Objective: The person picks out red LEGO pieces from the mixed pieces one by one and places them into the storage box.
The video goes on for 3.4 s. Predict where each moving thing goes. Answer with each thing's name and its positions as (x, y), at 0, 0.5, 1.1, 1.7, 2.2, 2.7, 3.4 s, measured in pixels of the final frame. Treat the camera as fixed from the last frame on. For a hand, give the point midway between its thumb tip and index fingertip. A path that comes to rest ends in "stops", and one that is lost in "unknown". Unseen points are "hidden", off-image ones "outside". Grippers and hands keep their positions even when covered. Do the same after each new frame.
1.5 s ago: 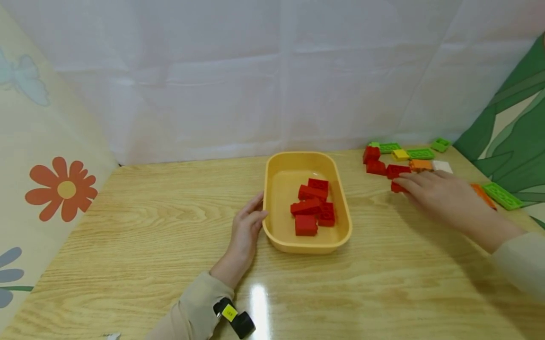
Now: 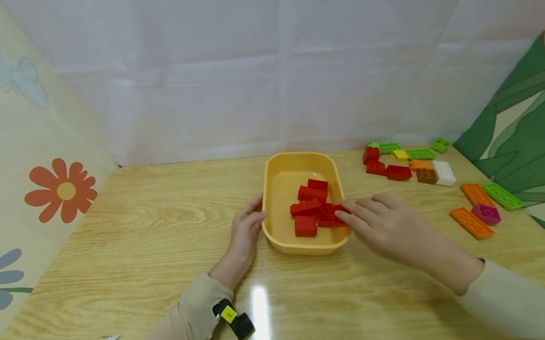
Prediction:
red LEGO brick: (340, 215) (330, 220) (329, 227) (325, 236) stops
right hand: (356, 222) (348, 224) (346, 228) (346, 228) (344, 228) (350, 217) unknown

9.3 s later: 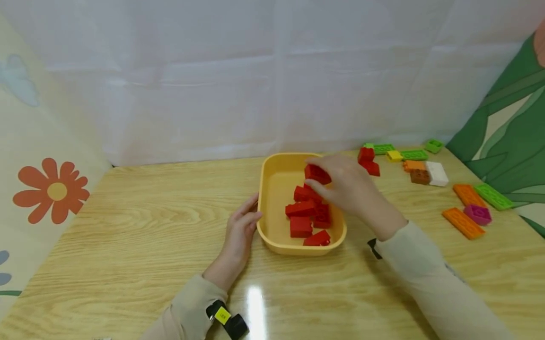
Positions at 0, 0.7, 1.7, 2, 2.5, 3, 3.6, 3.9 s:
red LEGO brick: (318, 174) (304, 196) (296, 205) (296, 206) (276, 218) stops
right hand: (318, 174) (305, 198) (298, 208) (298, 208) (298, 207) (298, 200) (322, 178) unknown

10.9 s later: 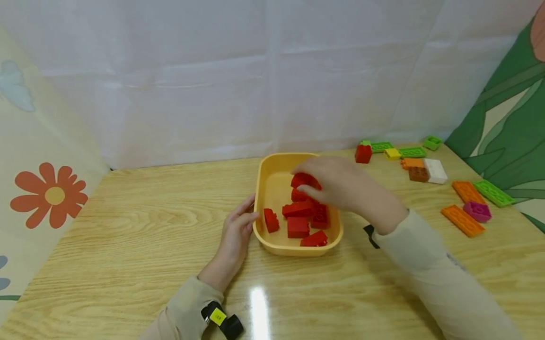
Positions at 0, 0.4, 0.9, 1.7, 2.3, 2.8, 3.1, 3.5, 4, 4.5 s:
red LEGO brick: (304, 181) (294, 202) (286, 217) (282, 223) stops
right hand: (308, 184) (297, 203) (291, 221) (289, 227) (288, 228) (285, 219) (287, 208) (292, 198) (298, 185) (311, 171)

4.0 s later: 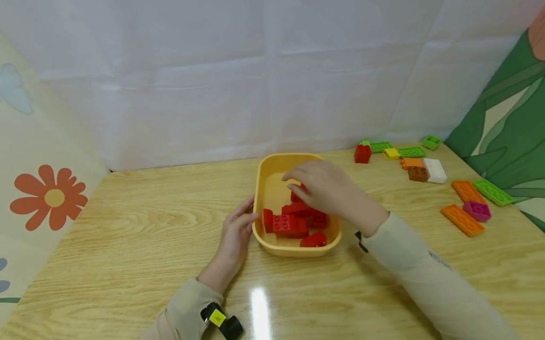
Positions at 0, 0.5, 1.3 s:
right hand: (297, 186) (310, 172) unknown

